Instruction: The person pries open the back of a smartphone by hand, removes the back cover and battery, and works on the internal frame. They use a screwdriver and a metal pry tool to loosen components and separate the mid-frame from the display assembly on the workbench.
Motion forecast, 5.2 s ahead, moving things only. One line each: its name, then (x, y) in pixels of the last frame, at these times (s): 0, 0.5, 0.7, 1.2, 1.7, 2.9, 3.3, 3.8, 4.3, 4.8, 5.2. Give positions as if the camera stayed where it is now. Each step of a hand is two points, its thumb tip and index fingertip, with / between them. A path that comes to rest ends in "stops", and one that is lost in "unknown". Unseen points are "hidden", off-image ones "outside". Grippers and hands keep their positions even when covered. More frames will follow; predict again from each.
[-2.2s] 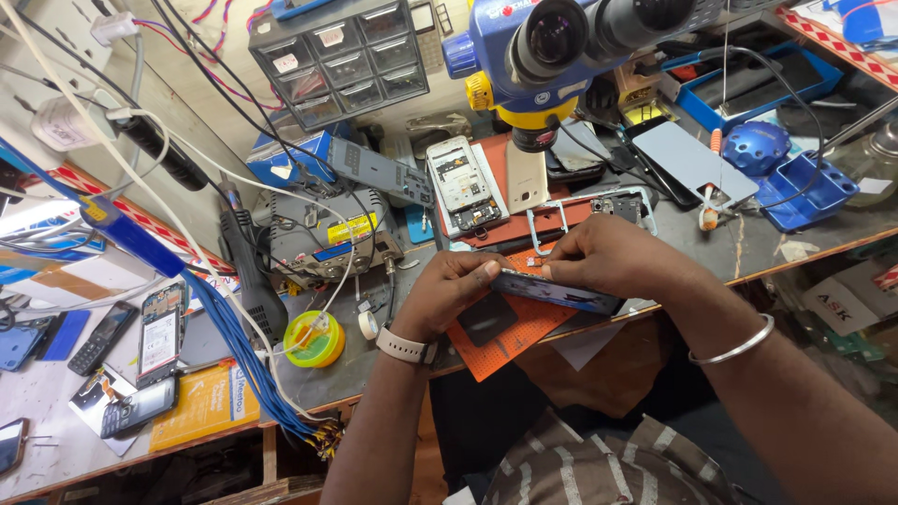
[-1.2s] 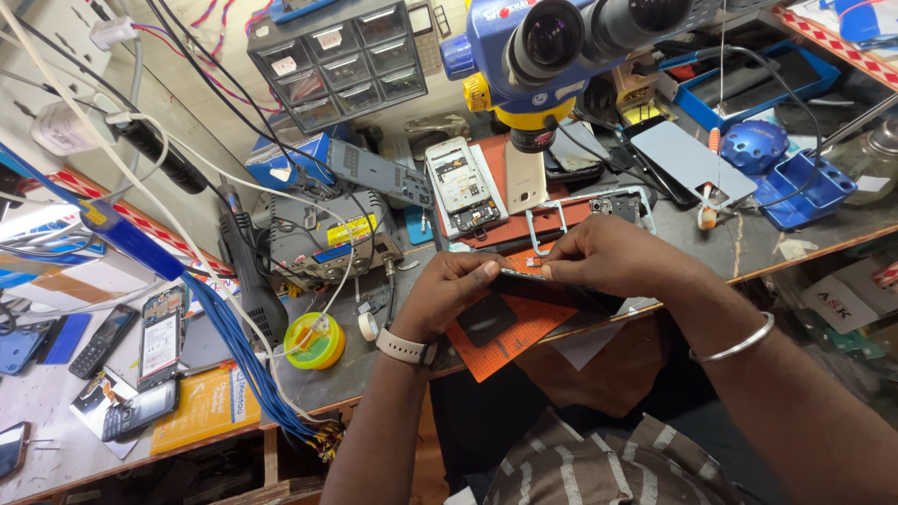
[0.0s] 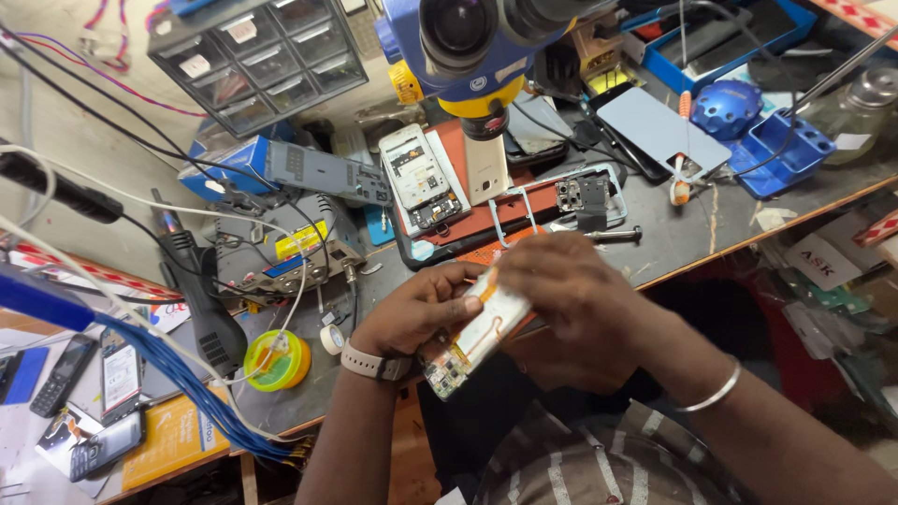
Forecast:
opened smartphone with exposed battery and orange flex cable: (477, 331) (469, 303) (461, 291) (474, 286) (469, 286) (472, 284) (471, 285) (474, 286) (473, 285) (468, 284) (466, 281)
slim metal screwdriver: (600, 236) (600, 236) (557, 241) (564, 250) (557, 267) (568, 268) stops
light blue phone mid-frame: (558, 205) (558, 205) (558, 205) (558, 205) (558, 205) (568, 191) (568, 203) (571, 202) (570, 204) (574, 192) (574, 192)
thin flat metal pry tool: hidden hidden hidden hidden hidden hidden hidden hidden (619, 221) (576, 230) (559, 240)
left hand: (479, 304)/(496, 281) (460, 271)/(482, 254) (449, 259)/(473, 239) (444, 263)/(464, 250) (441, 270)/(453, 258) (444, 265)/(458, 253) (444, 267)/(458, 251) (446, 268)/(459, 249) (443, 265)/(458, 252) (439, 266)/(450, 255) (444, 270)/(450, 248)
right hand: (528, 303)/(500, 278) (608, 244)/(607, 236) (609, 240)/(612, 234) (590, 262)/(596, 249) (595, 242)/(598, 233) (607, 233)/(610, 223) (616, 236)/(610, 231) (618, 242)/(620, 229) (637, 242)/(635, 223) (572, 253)/(563, 244) (572, 250)/(560, 250)

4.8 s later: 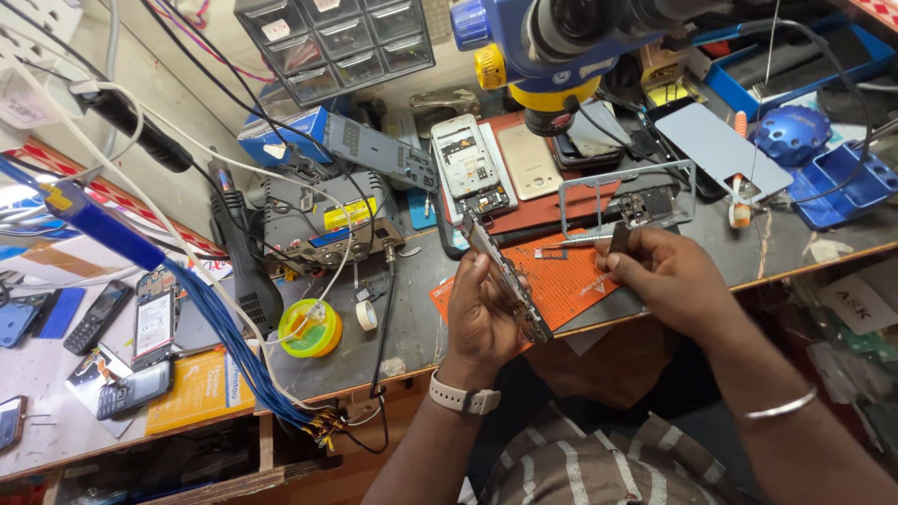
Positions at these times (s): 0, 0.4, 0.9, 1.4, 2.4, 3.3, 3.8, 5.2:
slim metal screwdriver: (589, 238) (589, 238) (589, 238) (578, 271) (544, 243) stops
thin flat metal pry tool: (619, 238) (602, 246) (593, 253) (584, 270) (561, 311) (541, 294) stops
left hand: (481, 256)/(492, 247) (487, 261)/(492, 241) (487, 263)/(493, 242) (485, 262)/(490, 245) (482, 278)/(475, 252) (492, 279)/(480, 245) stops
right hand: (613, 261)/(603, 251) (615, 258)/(601, 256) (605, 262)/(601, 247) (601, 290)/(595, 275) (572, 318)/(573, 305) (546, 304)/(550, 291) (546, 303)/(550, 292) (549, 311)/(550, 300)

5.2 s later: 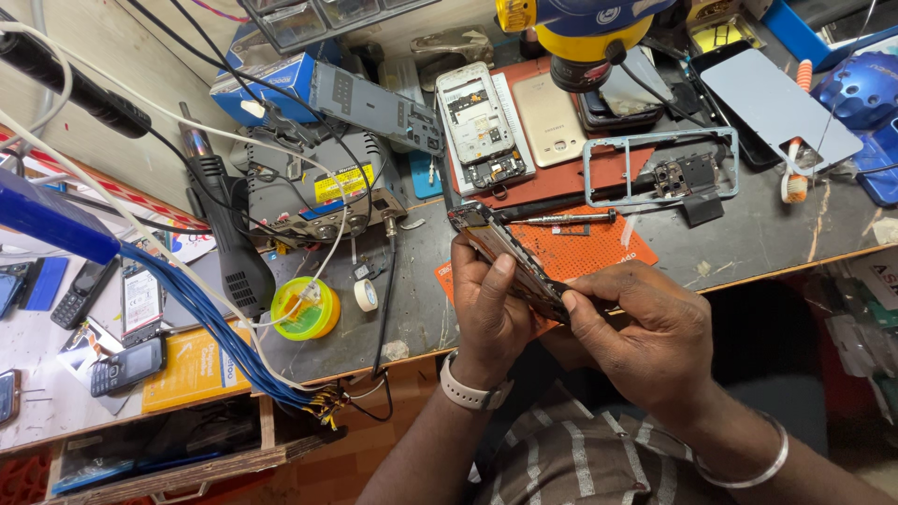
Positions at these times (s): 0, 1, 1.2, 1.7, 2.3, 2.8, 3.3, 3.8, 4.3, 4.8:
opened smartphone with exposed battery and orange flex cable: (511, 262) (510, 262) (512, 260) (518, 259) (520, 255) (523, 254) (523, 254) (523, 254) (541, 237) (542, 230)
thin flat metal pry tool: (563, 286) (563, 280) (562, 276) (587, 236) (585, 246) hidden hidden hidden hidden hidden
left hand: (503, 262)/(492, 219) (503, 259)/(492, 218) (503, 256)/(493, 219) (503, 253)/(489, 217) (506, 245)/(492, 214) (507, 246)/(495, 216) (539, 261)/(496, 214) (537, 263)/(497, 213) (554, 244)/(525, 215) (537, 218)/(515, 205)
right hand: (570, 300)/(571, 288) (573, 295)/(574, 284) (576, 292)/(574, 283) (593, 247)/(599, 232) (591, 249)/(597, 234) (559, 261)/(555, 253) (562, 256)/(565, 253) (564, 252)/(558, 256) unknown

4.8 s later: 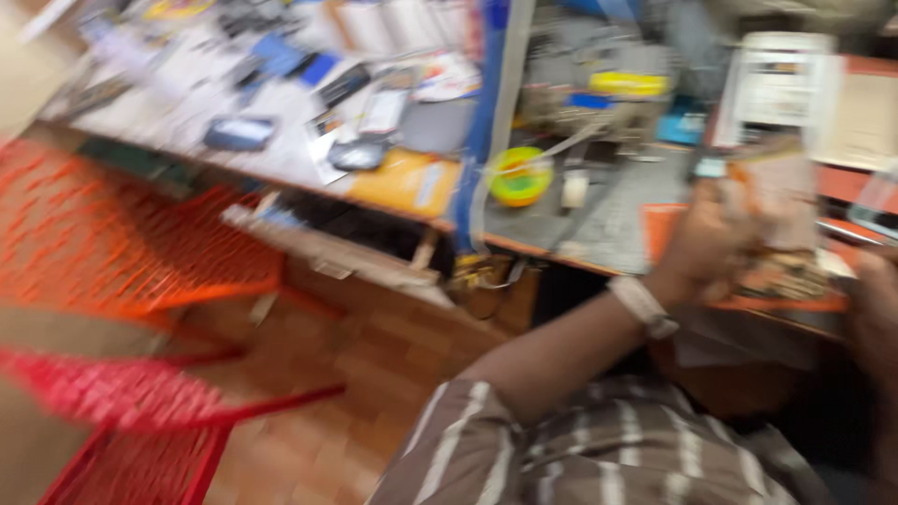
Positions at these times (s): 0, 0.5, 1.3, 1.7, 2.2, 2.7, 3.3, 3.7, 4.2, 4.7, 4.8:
opened smartphone with exposed battery and orange flex cable: (775, 224) (722, 226) (758, 239) (750, 238) (742, 230) (784, 234) (774, 255) (781, 243) (775, 242) (766, 228) (763, 225)
thin flat metal pry tool: hidden (817, 267) (816, 265) (821, 279) (822, 275) (829, 267) (839, 255) hidden hidden hidden hidden
left hand: (783, 208)/(756, 190) (728, 212)/(728, 179) (753, 234)/(762, 201) (741, 237)/(748, 211) (727, 229)/(733, 191) (744, 234)/(708, 142) (751, 231)/(735, 210) (742, 223)/(732, 213) (741, 224)/(733, 213) (729, 217)/(736, 185) (722, 221)/(736, 184)
right hand: (849, 262)/(839, 271) (857, 259)/(842, 262) (846, 266)/(832, 268) (875, 267)/(859, 269) (857, 279)/(852, 270) (826, 282)/(850, 258) (832, 293)/(839, 269) (774, 272)/(808, 235) (759, 253)/(772, 241) (763, 246)/(770, 236) (764, 244)/(771, 236)

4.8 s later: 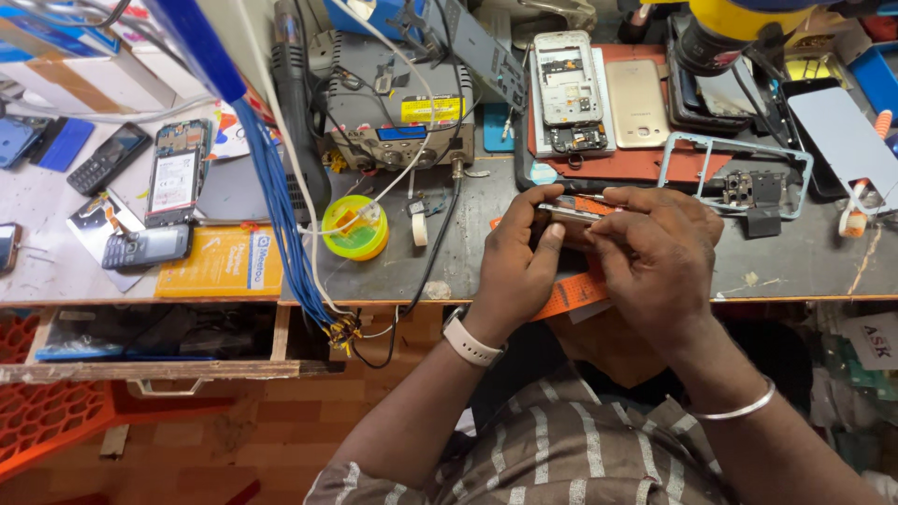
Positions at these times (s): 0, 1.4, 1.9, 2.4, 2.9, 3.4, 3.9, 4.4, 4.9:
right hand: (599, 238)/(601, 231) (598, 239)/(605, 233) (602, 237)/(607, 235) (599, 231)/(604, 235) (604, 242)/(611, 241) (594, 239)/(600, 223) (600, 231)/(593, 226) (613, 242)/(611, 239) (635, 263)/(634, 259)

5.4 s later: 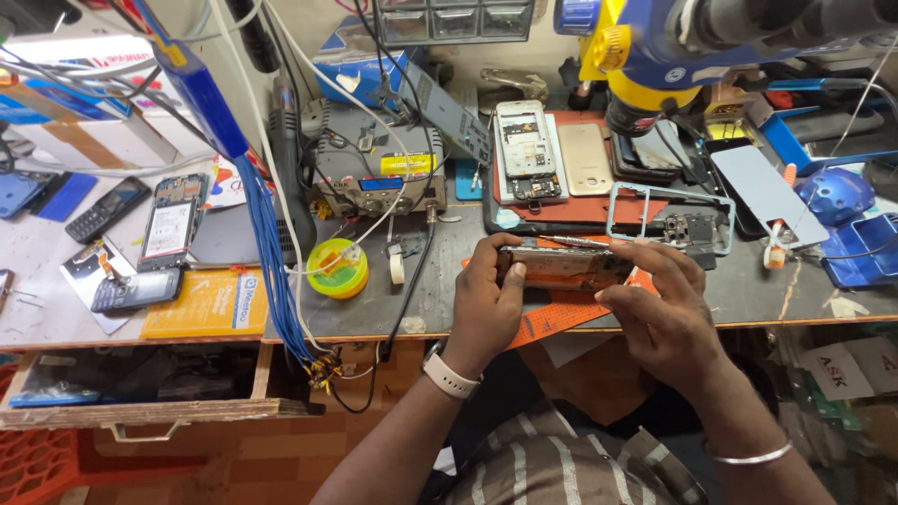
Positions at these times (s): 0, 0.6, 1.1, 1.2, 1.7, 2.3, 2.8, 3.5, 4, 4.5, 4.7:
opened smartphone with exposed battery and orange flex cable: (564, 267) (567, 265) (565, 262) (565, 263) (562, 262) (543, 246) (530, 236) (529, 238) (503, 285) (496, 260) (486, 258)
left hand: (520, 264)/(518, 243) (519, 265)/(517, 243) (521, 267)/(521, 248) (522, 268)/(521, 249) (521, 267)/(520, 248) (498, 256)/(493, 237) (481, 251)/(472, 230) (477, 253)/(470, 234) (455, 278)/(445, 249) (451, 278)/(439, 256) (446, 286)/(430, 262)
right hand: (606, 304)/(604, 299) (640, 277)/(632, 263) (600, 266)/(606, 261) (600, 264)/(606, 260) (600, 265)/(607, 263) (669, 274)/(679, 279) (710, 276)/(720, 262) (620, 289)/(631, 274) (626, 290)/(631, 283) stops

